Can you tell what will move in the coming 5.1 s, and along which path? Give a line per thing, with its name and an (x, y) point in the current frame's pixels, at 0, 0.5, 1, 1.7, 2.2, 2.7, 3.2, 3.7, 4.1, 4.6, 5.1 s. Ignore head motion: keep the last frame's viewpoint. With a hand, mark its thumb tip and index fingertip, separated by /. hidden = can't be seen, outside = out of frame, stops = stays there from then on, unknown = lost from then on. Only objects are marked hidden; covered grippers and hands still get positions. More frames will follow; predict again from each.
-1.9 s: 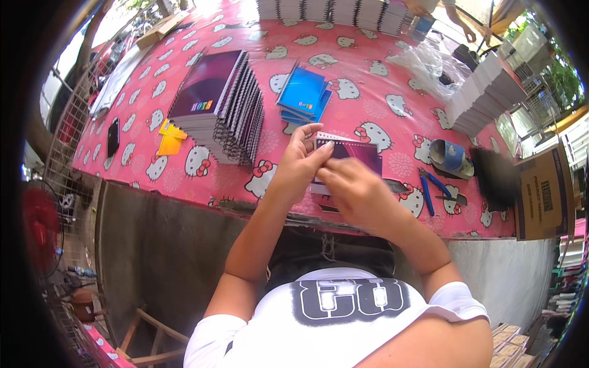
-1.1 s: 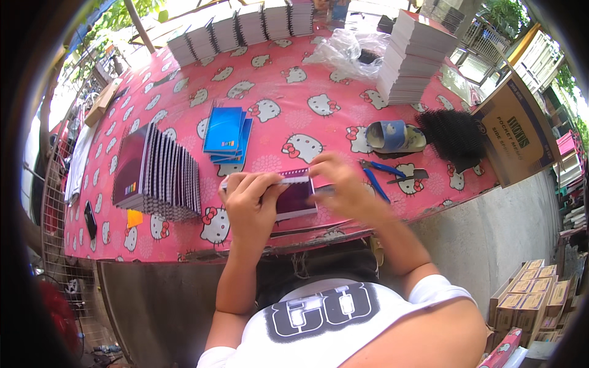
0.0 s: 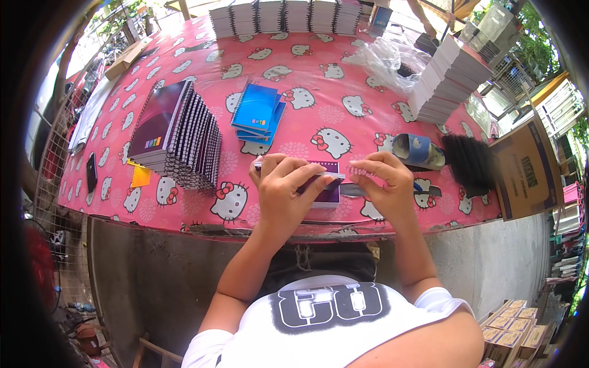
purple notebook: (306, 178) (306, 177) (308, 177) (301, 179) (318, 177) (318, 175) (314, 178) (312, 180) (292, 162) (305, 164) (282, 163)
black spiral coil: (366, 173) (362, 174) (361, 176) (352, 178) (359, 175) (358, 175) (334, 166) (328, 170) (305, 150) (323, 163) (299, 149)
blue slide sandal: (418, 152) (418, 152) (418, 152) (418, 152) (419, 145) (368, 147) (342, 126) (346, 126) (403, 142) stops
blue-handled cutting pliers: (396, 185) (396, 185) (396, 185) (396, 185) (396, 185) (396, 185) (396, 185) (396, 185) (396, 185) (347, 201) (348, 193)
left hand: (328, 179)/(319, 169) (327, 178)/(320, 166) (322, 181)/(320, 168) (324, 183)/(319, 173) (335, 181)/(325, 166) (337, 179)/(325, 167) (304, 166)/(291, 147) (282, 169)/(274, 149) (297, 164)/(286, 156) (313, 187)/(309, 179) (277, 170)/(273, 165)
right hand: (353, 177)/(354, 160) (344, 183)/(342, 169) (336, 178)/(342, 163) (338, 179)/(341, 175) (427, 165)/(433, 150) (375, 151)/(376, 138) (352, 142)/(349, 123) (344, 139)/(340, 119) (405, 161)/(423, 142) (345, 216)/(351, 188) (356, 200)/(351, 185)

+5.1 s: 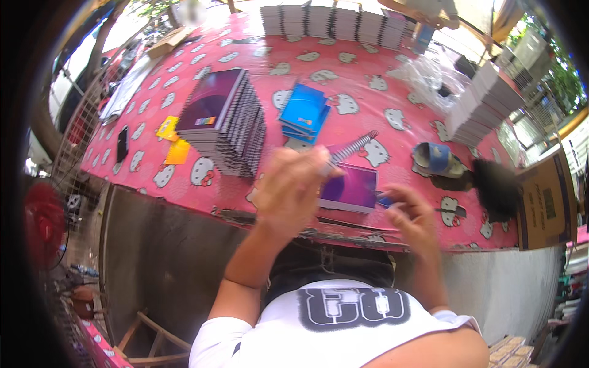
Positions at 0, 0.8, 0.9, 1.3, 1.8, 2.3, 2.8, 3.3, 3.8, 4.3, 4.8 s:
purple notebook: (333, 160) (216, 97) (210, 97) stops
purple notebook: (352, 187) (352, 187) (338, 183) (330, 181) (341, 169) (351, 183) (377, 176) (360, 177) (356, 176) stops
black spiral coil: (350, 149) (236, 97) stops
black spiral coil: hidden hidden hidden hidden hidden hidden (479, 163) (403, 178) (396, 181) stops
blue-handled cutting pliers: (385, 200) (437, 200) stops
left hand: (327, 165)/(327, 159) (249, 63)/(248, 52) (250, 43)/(252, 34) (277, 176)/(292, 164) (319, 156)/(312, 130) (321, 184)/(324, 153) (362, 178)/(360, 171) (369, 182)/(360, 172) (368, 179)/(359, 169) (370, 181)/(360, 170) (363, 182)/(362, 169)
right hand: (390, 207)/(387, 193) (319, 202)/(308, 187) (322, 197)/(310, 185) (323, 191)/(315, 184) (347, 184)/(350, 151) (354, 186)/(368, 173) (473, 165)/(478, 164) (388, 189)/(391, 172) (391, 187)/(388, 178) (390, 186)/(385, 176) (381, 187)/(388, 168)

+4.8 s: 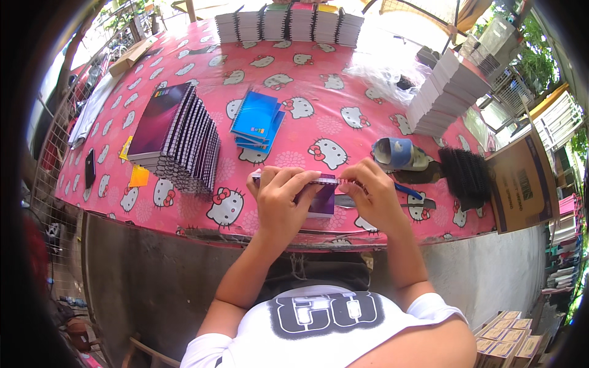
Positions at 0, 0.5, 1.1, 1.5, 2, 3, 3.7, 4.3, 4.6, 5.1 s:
purple notebook: (302, 187) (298, 189) (308, 185) (312, 188) (304, 188) (299, 177) (152, 122) (158, 119) stops
black spiral coil: (350, 182) (354, 186) (346, 190) (336, 175) (310, 167) (319, 173) (177, 113) stops
blue slide sandal: (400, 155) (396, 151) (384, 144) (337, 146) (326, 133) (359, 152) stops
blue-handled cutting pliers: (408, 191) (408, 191) (408, 191) (408, 191) (389, 198) (330, 218) (386, 202) stops
left hand: (318, 187)/(315, 175) (315, 190)/(312, 179) (322, 189)/(312, 176) (312, 182)/(293, 164) (275, 177)/(267, 159) (310, 203)/(308, 194) (122, 138)/(122, 144) (183, 190)/(173, 168) (229, 190)/(229, 174) (239, 190)/(239, 176)
right hand: (336, 191)/(343, 171) (399, 153)/(401, 140) (360, 163)/(356, 150) (342, 162)/(340, 147) (340, 144)/(332, 125) (330, 232)/(334, 208) (327, 202)/(332, 185) (281, 203)/(270, 193) stops

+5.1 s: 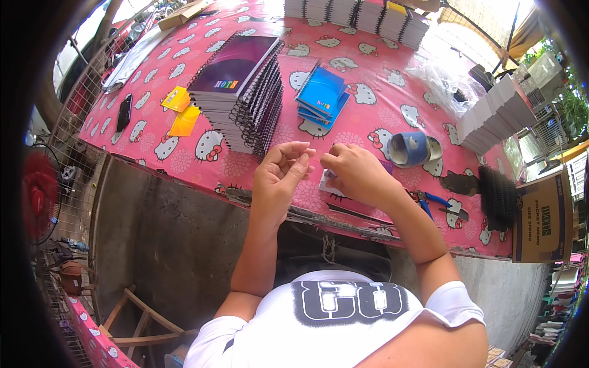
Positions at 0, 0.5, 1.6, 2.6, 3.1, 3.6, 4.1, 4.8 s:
purple notebook: (354, 175) (354, 167) (363, 174) (366, 169) (367, 168) (367, 169) (369, 170) (374, 176)
black spiral coil: hidden hidden hidden (414, 174) (412, 176) (408, 177) (408, 180) (398, 177)
left hand: (305, 157)/(306, 144) (332, 155)/(325, 148) (337, 171)/(349, 151) (385, 172)/(380, 161) (386, 173)/(381, 162) (382, 175)/(380, 165) (382, 176)/(378, 161) (370, 168)/(362, 148)
right hand: (331, 181)/(329, 166) (338, 179)/(338, 159) (370, 181)/(384, 166) (408, 183)/(410, 167) (404, 177)/(403, 165) (397, 171)/(403, 167) (427, 157)/(432, 142) (407, 171)/(406, 154)

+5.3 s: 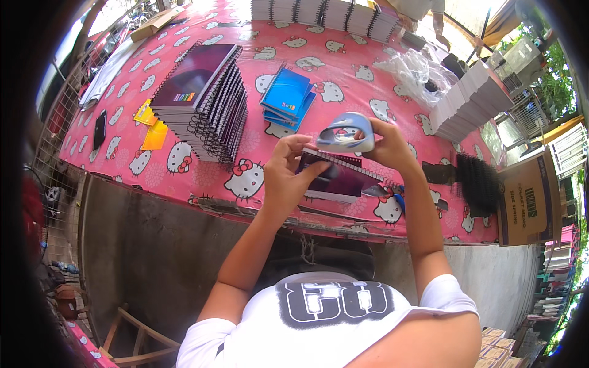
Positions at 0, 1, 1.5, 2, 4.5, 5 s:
purple notebook: (337, 177) (328, 176) (325, 176) (319, 178) (188, 74) (188, 74)
black spiral coil: (354, 168) (328, 162) (325, 161) (318, 167) (210, 74) (210, 74)
blue slide sandal: (346, 135) (369, 144) stops
left hand: (324, 161)/(314, 143) (316, 168)/(316, 152) (314, 170)/(313, 156) (313, 172)/(303, 160) unknown
right hand: (359, 156)/(358, 140) (325, 182)/(333, 164) (317, 165)/(317, 143) (321, 167)/(319, 159) unknown

